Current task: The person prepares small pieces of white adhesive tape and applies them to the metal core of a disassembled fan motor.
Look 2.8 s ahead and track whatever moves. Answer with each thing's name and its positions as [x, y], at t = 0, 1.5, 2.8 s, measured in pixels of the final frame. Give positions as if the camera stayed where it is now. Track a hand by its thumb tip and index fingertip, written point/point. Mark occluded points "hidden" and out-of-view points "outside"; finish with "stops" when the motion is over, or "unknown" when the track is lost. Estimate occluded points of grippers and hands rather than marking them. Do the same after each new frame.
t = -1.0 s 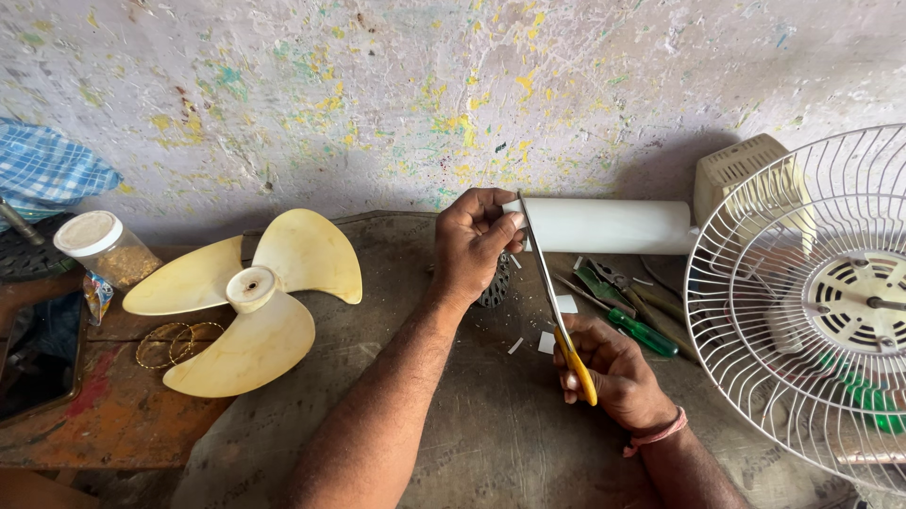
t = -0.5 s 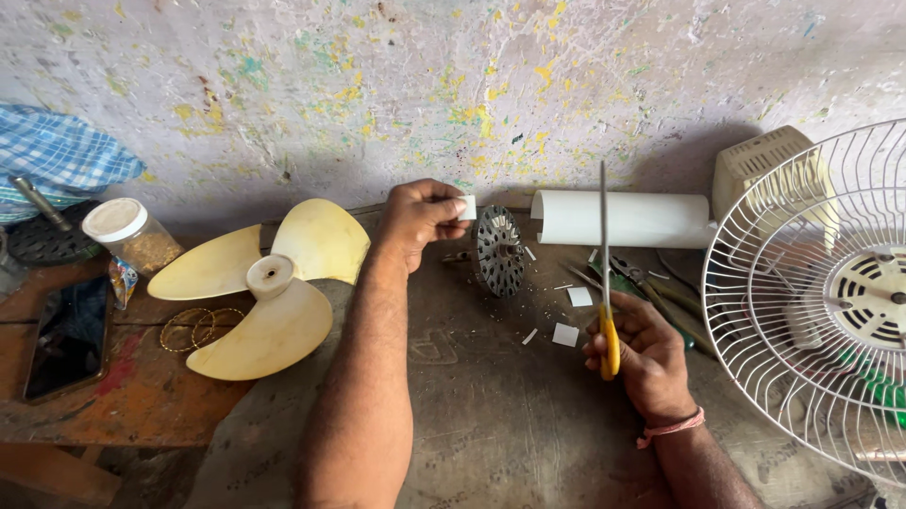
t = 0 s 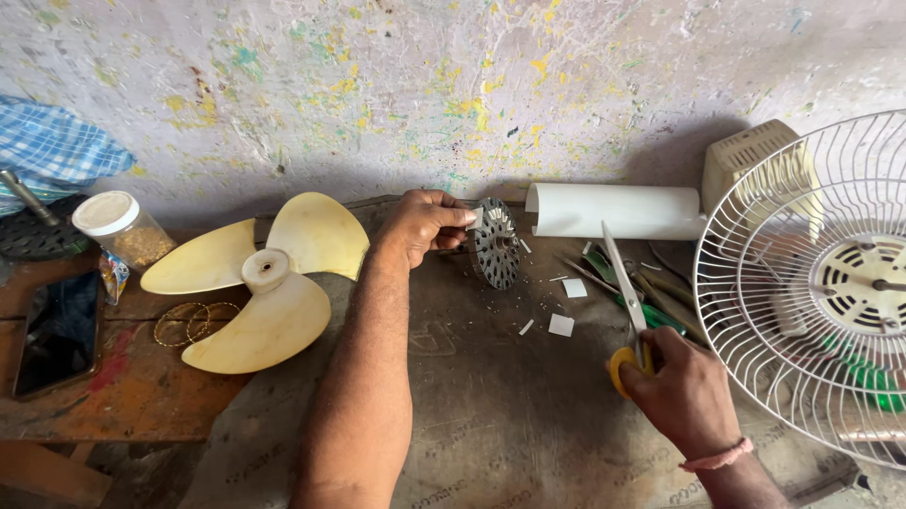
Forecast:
yellow-handled scissors: [634, 311] [649, 327] [649, 327]
small white tape piece: [476, 218] [554, 382] [553, 372]
left hand: [468, 215]/[464, 216] [554, 381]/[547, 369] [536, 368]/[533, 365]
right hand: [623, 363]/[643, 340] [587, 384]/[589, 364] [564, 374]/[558, 367]

